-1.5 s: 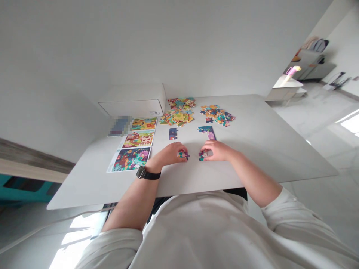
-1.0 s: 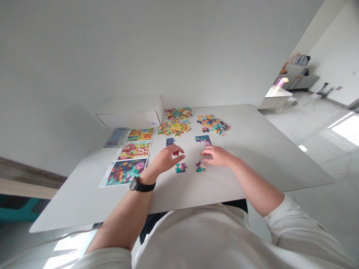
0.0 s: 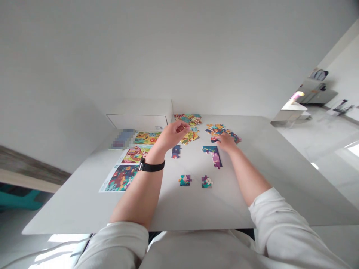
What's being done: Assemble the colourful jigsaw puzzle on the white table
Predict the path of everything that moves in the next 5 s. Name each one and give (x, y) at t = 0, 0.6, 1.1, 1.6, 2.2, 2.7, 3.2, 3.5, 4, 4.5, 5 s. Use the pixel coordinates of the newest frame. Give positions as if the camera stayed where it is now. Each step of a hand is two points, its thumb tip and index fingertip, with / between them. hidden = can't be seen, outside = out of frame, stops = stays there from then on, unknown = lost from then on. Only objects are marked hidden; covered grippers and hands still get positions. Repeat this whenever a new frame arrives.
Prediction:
red and dark blue puzzle piece: (215, 140) (215, 140) (209, 135) (198, 140) (198, 139) (199, 138) (190, 145) (177, 153) (175, 160) stops
left hand: (189, 129)/(188, 130) (189, 137)/(188, 137) (191, 140)/(191, 139) (199, 138)/(195, 137) (194, 134)/(193, 137) (193, 144)/(196, 134) (184, 149)/(187, 142) (174, 157)/(174, 150) (171, 164)/(172, 157) (172, 166)/(175, 158) (173, 166)/(177, 160)
right hand: (217, 142)/(214, 139) (215, 143)/(215, 138) (210, 135)/(212, 135) (199, 138)/(201, 137) (201, 137)/(202, 136) (201, 137)/(204, 136) (194, 145)/(195, 141) (184, 159)/(181, 153) (179, 165)/(175, 161) stops

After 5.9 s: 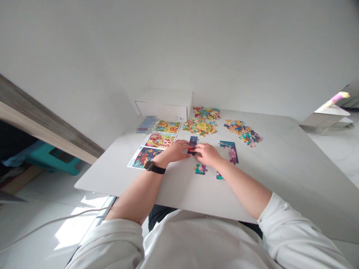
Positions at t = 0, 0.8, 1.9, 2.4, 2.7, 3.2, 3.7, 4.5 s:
dark blue puzzle piece: hidden hidden (242, 123) (245, 119) (226, 121) (212, 134) (211, 129) (209, 132)
left hand: (190, 155)/(193, 149) (189, 150)/(192, 145) (216, 119)/(215, 121) (211, 118)/(211, 120) (214, 118)/(213, 120) (213, 127)/(212, 130) (210, 126)/(207, 128) (204, 128)/(204, 129)
right hand: (195, 156)/(192, 153) (197, 156)/(192, 152) (241, 124)/(242, 124) (243, 118)/(242, 119) (232, 119)/(229, 120) (217, 130)/(216, 129) (214, 131)/(216, 135) (213, 136)/(213, 128)

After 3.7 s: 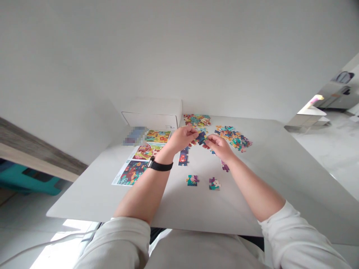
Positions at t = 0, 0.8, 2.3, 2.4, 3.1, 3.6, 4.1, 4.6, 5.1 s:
dark blue puzzle piece: (201, 138) (199, 141) (205, 141) (205, 141) (201, 149) stops
left hand: (200, 135)/(197, 138) (194, 137)/(194, 138) (199, 145)/(204, 136) (199, 145)/(203, 137) (197, 152)/(201, 145) (188, 148)/(192, 143) (182, 157)/(187, 149) (182, 153)/(186, 146) (194, 149)/(196, 146)
right hand: (204, 141)/(206, 144) (204, 145)/(203, 136) (209, 146)/(207, 136) (210, 146)/(207, 135) (215, 146)/(210, 144) (211, 149)/(207, 147) (203, 159)/(198, 154) (203, 160)/(197, 153) (204, 155)/(200, 151)

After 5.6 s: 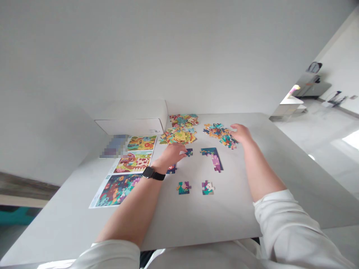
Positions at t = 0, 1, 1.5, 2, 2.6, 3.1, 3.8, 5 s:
left hand: (185, 155)/(186, 153) (185, 155)/(186, 153) (185, 155)/(187, 153) (186, 155)/(187, 153) (185, 155)/(187, 153) (185, 155)/(187, 153) (185, 155)/(186, 153) (187, 145)/(190, 147)
right hand: (229, 132)/(228, 127) (221, 134)/(223, 127) (224, 134)/(224, 131) (216, 137)/(218, 132) (213, 135)/(213, 132) (212, 135)/(212, 134) (213, 133)/(214, 132) (214, 132)/(217, 132)

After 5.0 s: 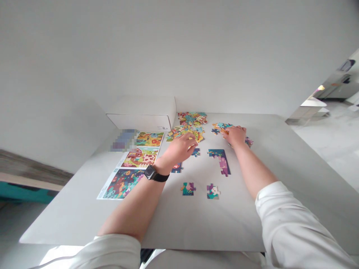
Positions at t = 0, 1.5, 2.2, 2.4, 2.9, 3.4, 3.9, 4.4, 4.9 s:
white and mint puzzle piece: (225, 133) (202, 142) (204, 161) (203, 165) stops
light blue patterned puzzle piece: hidden hidden (210, 137) (210, 137) (203, 138) (205, 143) (207, 163) (203, 170) (203, 171)
left hand: (194, 145)/(197, 147) (199, 144)/(197, 142) (200, 160)/(199, 161) (200, 164)/(199, 166) (201, 143)/(198, 143) (200, 142)/(198, 143) (200, 158)/(198, 160) (198, 167)/(196, 170) (198, 168)/(196, 170)
right hand: (223, 132)/(226, 133) (199, 139)/(200, 141) (210, 133)/(209, 130) (209, 133)/(209, 130) (205, 135)/(207, 132) (209, 142)/(212, 141) (211, 160)/(214, 157) (207, 167)/(208, 164) (207, 168)/(207, 162)

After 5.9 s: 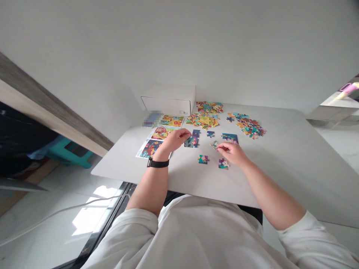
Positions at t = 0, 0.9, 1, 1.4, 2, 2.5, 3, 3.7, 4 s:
white and mint puzzle piece: (214, 144) (214, 144) (214, 144) (215, 144) (218, 142) (213, 145) (208, 147) (211, 146) (211, 146)
light blue patterned puzzle piece: (188, 142) (189, 159) stops
left hand: (190, 136)/(190, 138) (189, 160)/(191, 156) (190, 158)/(191, 154) (200, 145)/(201, 144) (204, 147)/(206, 144) (208, 141)/(208, 144) (208, 143)/(206, 141) (211, 143)/(206, 144) (211, 142)/(207, 143)
right hand: (217, 149)/(215, 150) (207, 167)/(205, 162) (209, 161)/(208, 155) (215, 149)/(217, 143) (223, 142)/(220, 142) (220, 142)/(215, 142) (217, 146)/(210, 145) (215, 145)/(212, 143) (214, 146)/(212, 143)

